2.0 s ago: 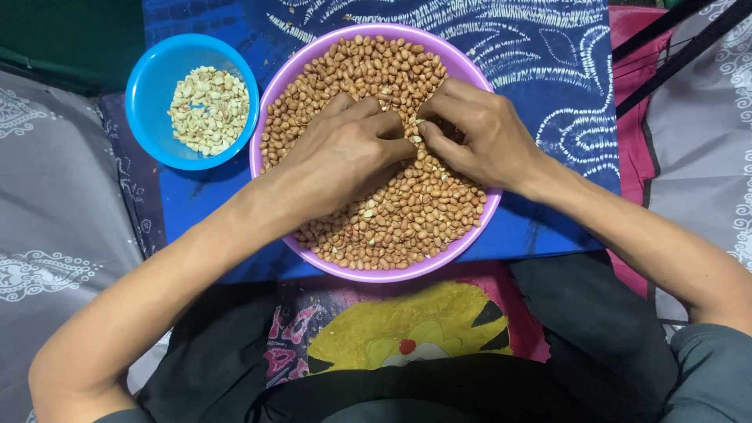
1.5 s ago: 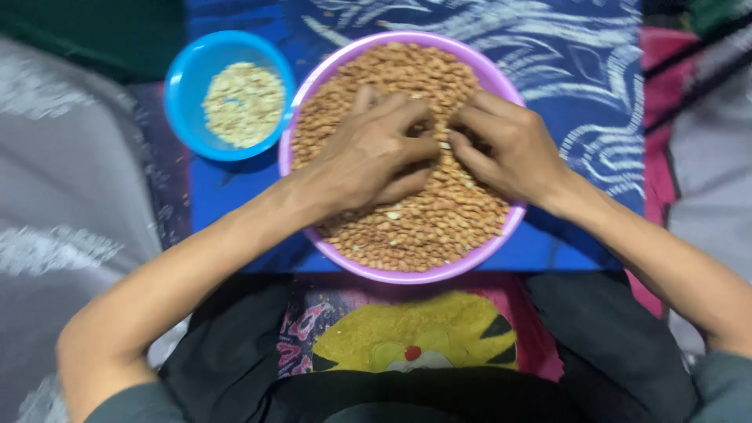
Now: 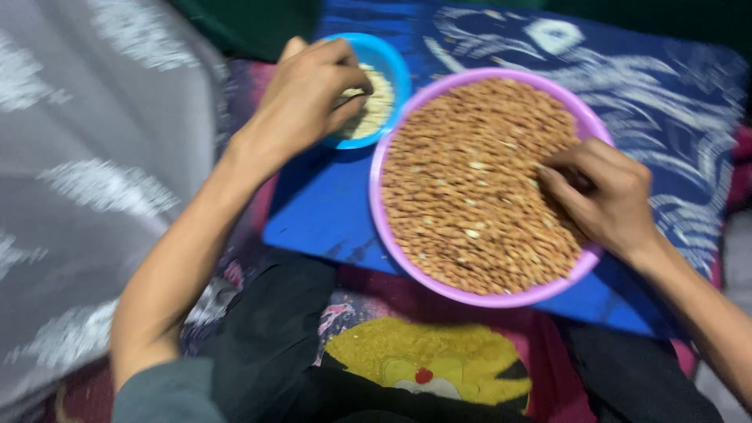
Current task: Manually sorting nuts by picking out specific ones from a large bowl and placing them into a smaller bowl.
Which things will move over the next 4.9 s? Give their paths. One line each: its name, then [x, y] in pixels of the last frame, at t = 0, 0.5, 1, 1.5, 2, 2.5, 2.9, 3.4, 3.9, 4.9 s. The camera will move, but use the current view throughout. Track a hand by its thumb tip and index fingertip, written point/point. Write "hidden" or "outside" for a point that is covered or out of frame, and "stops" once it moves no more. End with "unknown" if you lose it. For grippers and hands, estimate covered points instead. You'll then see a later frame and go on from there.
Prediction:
left hand: [363, 105]/[365, 92] [520, 178]/[525, 176] [352, 98]/[359, 76] [354, 108]/[358, 93] [458, 179]/[457, 173] [421, 130]/[424, 116] [334, 94]/[338, 80] [458, 158]/[473, 137] [419, 129]/[425, 115] [347, 106]/[352, 91]
right hand: [544, 173]/[547, 167] [517, 197]/[521, 182] [505, 165]/[497, 148] [504, 155]/[503, 149] [525, 175]/[524, 164] [526, 171]/[526, 163] [530, 168]/[528, 161] [513, 171]/[515, 164] [523, 190]/[520, 181] [525, 186]/[523, 179]

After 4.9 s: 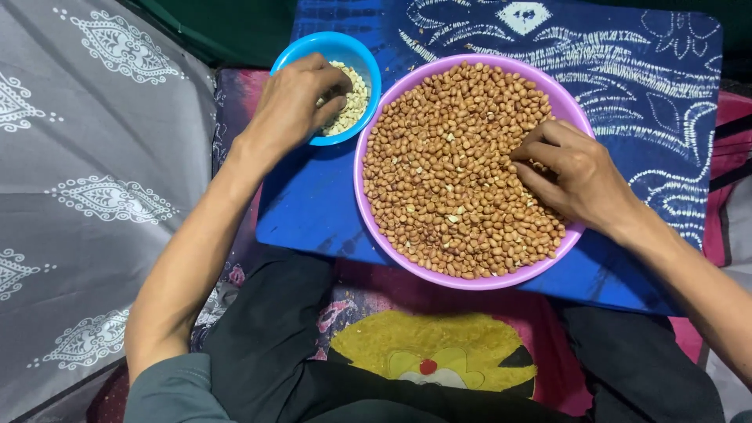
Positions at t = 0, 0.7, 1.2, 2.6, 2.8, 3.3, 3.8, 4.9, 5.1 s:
left hand: [338, 102]/[342, 87] [497, 170]/[509, 149] [369, 97]/[373, 79] [459, 213]/[464, 213] [465, 210]/[465, 210] [366, 107]/[361, 93] [351, 101]/[354, 86] [453, 148]/[452, 149] [459, 146]/[457, 146]
right hand: [519, 168]/[516, 161] [501, 169]/[503, 158] [582, 191]/[571, 176] [525, 166]/[536, 170] [518, 164]/[526, 159] [525, 157]/[519, 145] [520, 154]/[511, 134] [495, 157]/[492, 152] [492, 158]/[491, 153]

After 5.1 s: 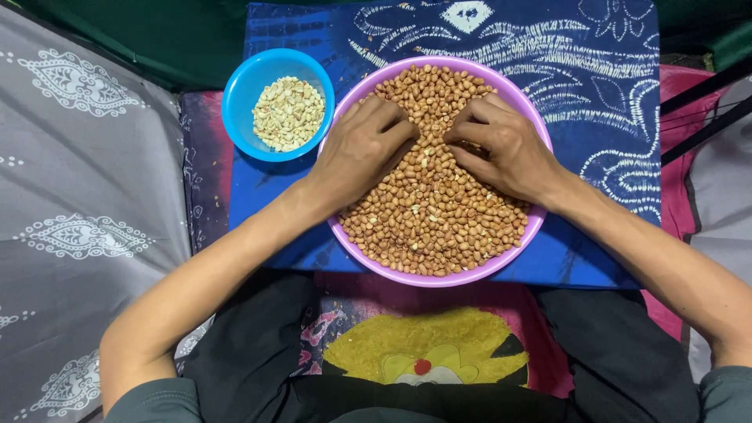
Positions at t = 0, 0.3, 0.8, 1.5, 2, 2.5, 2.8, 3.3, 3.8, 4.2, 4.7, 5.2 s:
pale split peanut: [424, 162] [424, 162] [424, 162] [424, 162] [424, 162] [424, 162] [424, 162] [424, 162] [424, 162] [426, 170] [455, 156] [455, 157]
left hand: [414, 138]/[412, 138] [416, 146]/[421, 140] [396, 132]/[400, 125] [275, 105]/[274, 93] [438, 142]/[443, 127] [412, 118]/[417, 108] [297, 94]/[297, 85] [401, 161]/[402, 130] [401, 174]/[410, 138] stops
right hand: [450, 146]/[450, 141] [454, 135]/[455, 134] [453, 135]/[451, 135] [460, 137]/[453, 125] [461, 136]/[461, 127] [464, 122]/[459, 120] [467, 123]/[454, 115] [451, 127]/[452, 121] [457, 138]/[452, 134] [435, 171]/[437, 168] [462, 155]/[464, 157] [461, 157]/[461, 156]

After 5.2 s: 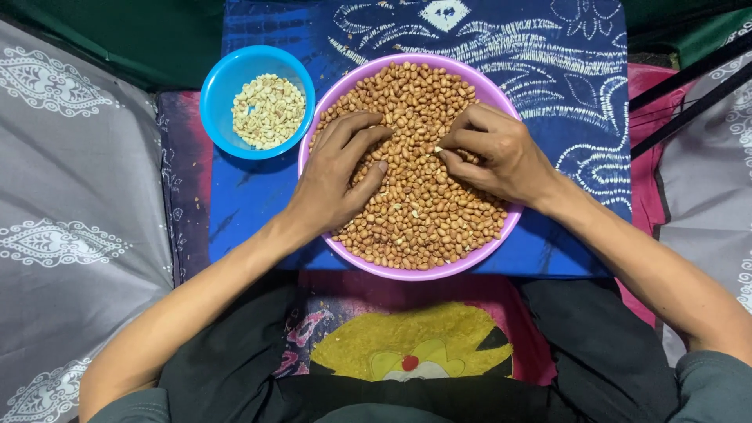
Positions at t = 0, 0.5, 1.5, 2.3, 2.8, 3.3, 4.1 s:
handful of brown peanuts: hidden hidden hidden hidden [412, 178] [410, 153] hidden
left hand: [383, 164]/[391, 132] [424, 183]/[433, 145] [335, 112]/[323, 97] [393, 261]/[399, 155] [382, 206]/[408, 132] [383, 171]/[407, 128] [423, 236]/[419, 156]
right hand: [444, 150]/[445, 149] [448, 153]/[450, 149] [440, 150]/[447, 147] [406, 260]/[406, 154] [433, 210]/[413, 132] [446, 165]/[429, 122] [414, 223]/[418, 134]

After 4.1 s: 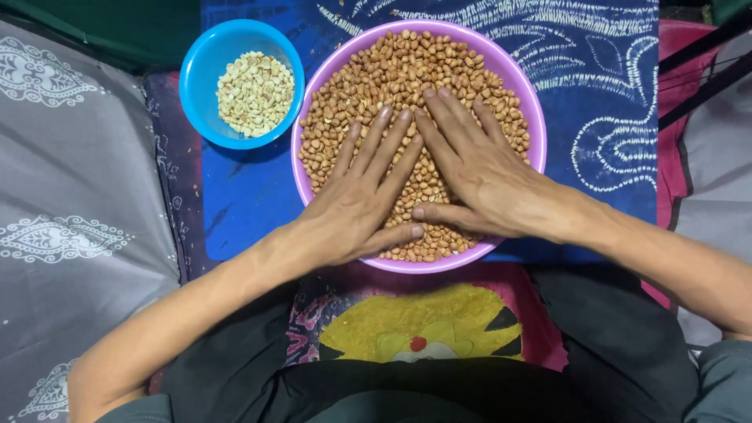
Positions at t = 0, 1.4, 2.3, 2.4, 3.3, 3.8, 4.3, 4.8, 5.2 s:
left hand: [424, 224]/[419, 136] [430, 192]/[444, 143] [365, 97]/[358, 88] [347, 73]/[337, 75] [384, 130]/[388, 118] [381, 126]/[378, 118] [243, 85]/[240, 73] [325, 110]/[330, 92] [391, 128]/[387, 122]
right hand: [415, 211]/[418, 111] [473, 111]/[462, 99] [466, 85]/[463, 75] [463, 88]/[462, 80] [464, 88]/[461, 81] stops

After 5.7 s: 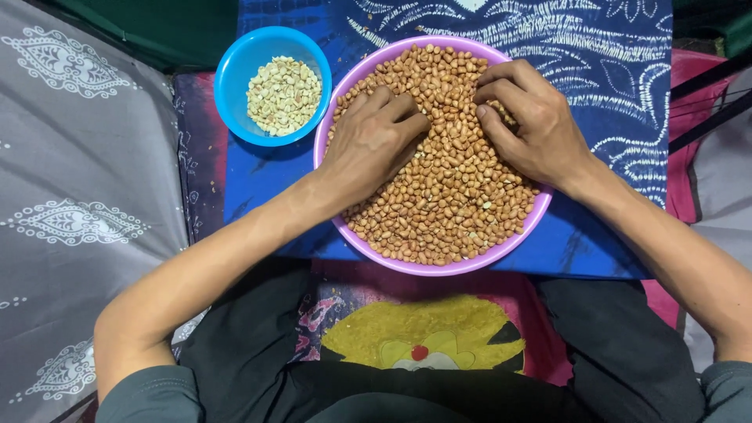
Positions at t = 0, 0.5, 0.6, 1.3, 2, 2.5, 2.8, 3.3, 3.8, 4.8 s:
left hand: [419, 136]/[420, 126] [411, 131]/[410, 120] [389, 106]/[393, 96] [296, 92]/[296, 86] [359, 181]/[356, 175] [276, 101]/[277, 88] [271, 98]/[276, 83] [301, 102]/[303, 82] [403, 188]/[401, 183] [431, 197]/[425, 181]

